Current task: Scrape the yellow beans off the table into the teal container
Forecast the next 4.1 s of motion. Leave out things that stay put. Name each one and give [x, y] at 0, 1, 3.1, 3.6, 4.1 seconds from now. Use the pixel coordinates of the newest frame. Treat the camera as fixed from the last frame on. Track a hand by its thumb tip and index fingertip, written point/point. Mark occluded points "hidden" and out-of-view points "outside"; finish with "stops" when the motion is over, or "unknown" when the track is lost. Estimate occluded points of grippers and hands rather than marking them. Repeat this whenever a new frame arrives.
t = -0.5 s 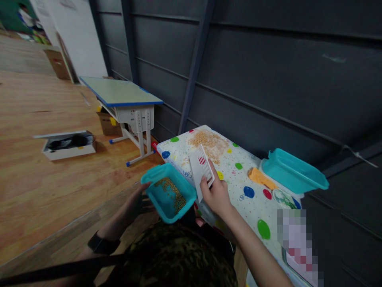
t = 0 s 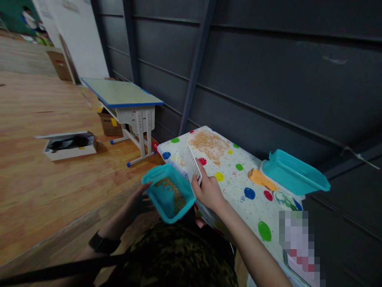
teal plastic container with beans: [170, 194] [169, 192] [164, 199] [164, 202] [163, 203]
white slotted plastic scraper: [193, 165] [194, 166] [216, 154] [214, 147] [218, 138]
left hand: [152, 182]/[154, 189] [150, 182]/[154, 187] [147, 188]/[149, 190] [148, 191]/[148, 192] [149, 191]/[148, 192]
right hand: [193, 177]/[193, 158] [196, 178]/[195, 156] [224, 159]/[227, 159] [222, 150]/[223, 150] [223, 142]/[224, 143]

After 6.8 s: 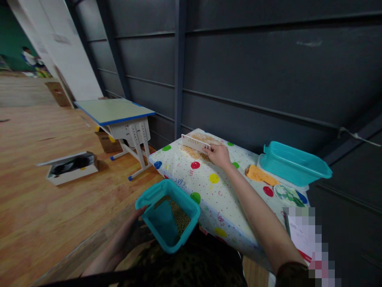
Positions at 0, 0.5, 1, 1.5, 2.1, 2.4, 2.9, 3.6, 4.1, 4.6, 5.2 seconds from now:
white slotted plastic scraper: [196, 144] [195, 147] [192, 149] [191, 150] [189, 151] [188, 151] [188, 152] [192, 155] [190, 156] [188, 158] [185, 161]
right hand: [205, 149]/[205, 153] [204, 151]/[204, 155] [203, 152]/[204, 158] [201, 154]/[203, 160] [199, 155]/[206, 160] [198, 155]/[202, 161] [198, 155]/[203, 161] [200, 159]/[201, 163] [200, 160]/[200, 164] unknown

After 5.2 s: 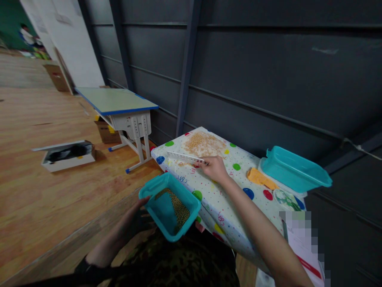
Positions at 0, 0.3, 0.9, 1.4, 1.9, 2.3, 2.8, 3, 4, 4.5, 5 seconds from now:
white slotted plastic scraper: [188, 159] [187, 160] [189, 162] [188, 163] [186, 165] [186, 164] [182, 168] [185, 164] [197, 157] [197, 159] [196, 160]
right hand: [196, 162]/[194, 166] [197, 164]/[195, 166] [197, 167]/[196, 169] [197, 168]/[196, 171] [196, 170]/[199, 176] [197, 171]/[203, 180] [192, 175]/[200, 183] [195, 170]/[202, 179] [208, 162]/[204, 164] stops

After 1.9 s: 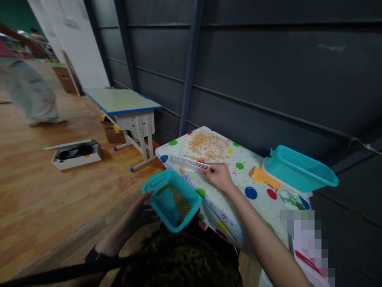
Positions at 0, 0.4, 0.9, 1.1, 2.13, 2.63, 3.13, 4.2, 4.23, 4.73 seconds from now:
white slotted plastic scraper: [189, 163] [189, 163] [185, 167] [189, 162] [200, 156] [200, 158] [199, 158] [199, 157] [199, 158] [196, 158]
right hand: [199, 168]/[202, 174] [200, 169]/[206, 178] [195, 173]/[203, 181] [198, 168]/[205, 177] [211, 161]/[207, 163] [210, 163]/[204, 161] [209, 163]/[204, 163] [209, 163]/[205, 165] stops

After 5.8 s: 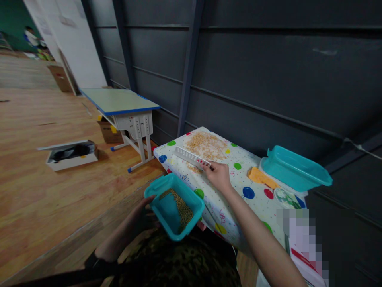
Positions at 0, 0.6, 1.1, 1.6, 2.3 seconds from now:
right hand: [201, 164]/[201, 172] [199, 167]/[198, 172] [201, 166]/[201, 173] [200, 167]/[203, 175] [198, 168]/[205, 179]

